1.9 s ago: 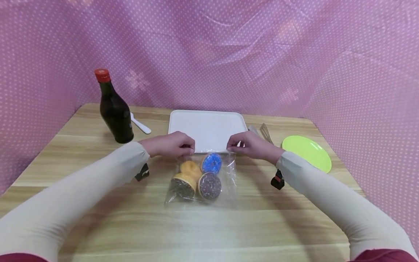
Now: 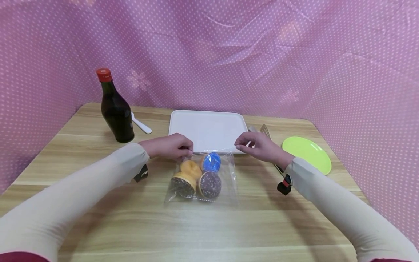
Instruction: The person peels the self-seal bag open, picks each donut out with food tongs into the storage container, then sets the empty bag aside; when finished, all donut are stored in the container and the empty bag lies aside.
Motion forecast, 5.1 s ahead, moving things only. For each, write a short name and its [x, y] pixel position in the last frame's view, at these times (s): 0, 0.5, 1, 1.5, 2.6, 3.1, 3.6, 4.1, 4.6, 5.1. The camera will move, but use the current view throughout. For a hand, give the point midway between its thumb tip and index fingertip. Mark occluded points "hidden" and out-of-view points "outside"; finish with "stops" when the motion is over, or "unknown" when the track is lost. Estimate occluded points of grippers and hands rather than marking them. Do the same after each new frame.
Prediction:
right hand: [234, 148] [234, 152] [231, 158] [233, 158] [241, 159] [235, 165] [237, 170] [242, 173] [240, 172] [235, 178]

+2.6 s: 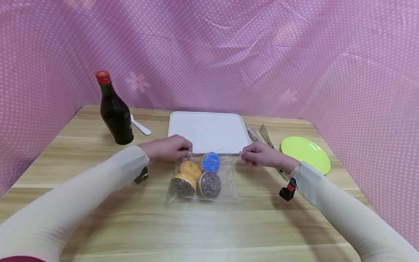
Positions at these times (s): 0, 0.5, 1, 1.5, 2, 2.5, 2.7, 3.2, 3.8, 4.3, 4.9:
right hand: [240, 160] [234, 166] [236, 170] [241, 174] [239, 172] [234, 178] [233, 178] [240, 180] [236, 182] [235, 183] [242, 184]

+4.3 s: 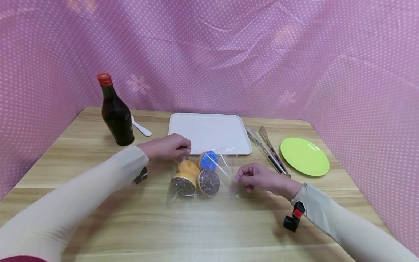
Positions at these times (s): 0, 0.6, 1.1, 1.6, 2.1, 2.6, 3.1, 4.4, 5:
left hand: [184, 153] [183, 153] [185, 153] [183, 152] [183, 152] [185, 152] [183, 144] [176, 152] [176, 147]
right hand: [235, 183] [242, 184] [238, 189] [240, 194] [244, 192] [236, 160] [230, 154] [233, 155] [234, 153]

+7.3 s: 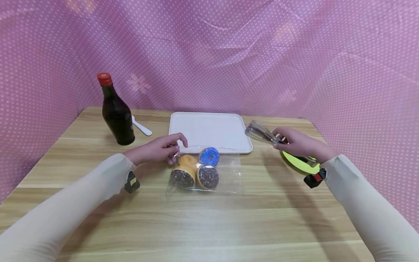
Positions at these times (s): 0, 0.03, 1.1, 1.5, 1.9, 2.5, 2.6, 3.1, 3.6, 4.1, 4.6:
metal food tongs: [278, 142] [277, 143] [249, 159] [242, 158] [241, 159] [252, 159] [254, 160] [271, 164] [292, 155] [256, 136] [227, 129]
blue frosted donut: [209, 157] [209, 157] [209, 157] [209, 157] [208, 158] [216, 157] [218, 158] [235, 161] [254, 145] [223, 123] [198, 118]
right hand: [268, 143] [268, 144] [244, 162] [239, 161] [238, 161] [246, 162] [248, 162] [267, 166] [285, 157] [250, 138] [223, 131]

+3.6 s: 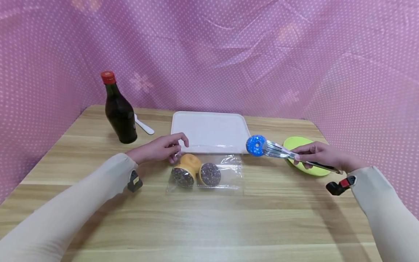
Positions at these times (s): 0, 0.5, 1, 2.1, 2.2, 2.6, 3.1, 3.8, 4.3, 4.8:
metal food tongs: [295, 156] [259, 136] [230, 130] [220, 128] [220, 128] [232, 119] [262, 130] [278, 153] [268, 164] [251, 167]
blue frosted donut: [257, 146] [226, 123] [201, 117] [191, 119] stops
right hand: [287, 158] [252, 138] [225, 131] [214, 129] [214, 128] [223, 118] [255, 130] [275, 156] [264, 166] [247, 169]

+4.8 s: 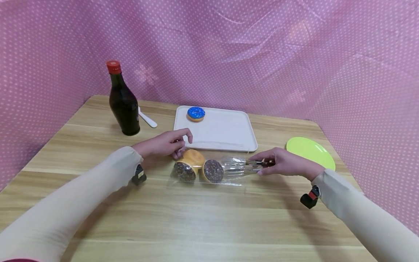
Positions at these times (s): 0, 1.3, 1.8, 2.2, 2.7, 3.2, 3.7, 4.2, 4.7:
metal food tongs: [255, 166] [248, 168] [264, 167] [293, 163] [291, 142] [262, 130] [250, 130] stops
chocolate donut with sprinkles: [213, 171] [213, 174] [228, 171] [254, 159] [257, 130] [233, 116] [224, 114] stops
right hand: [250, 168] [246, 170] [261, 169] [287, 164] [285, 143] [255, 129] [244, 128] stops

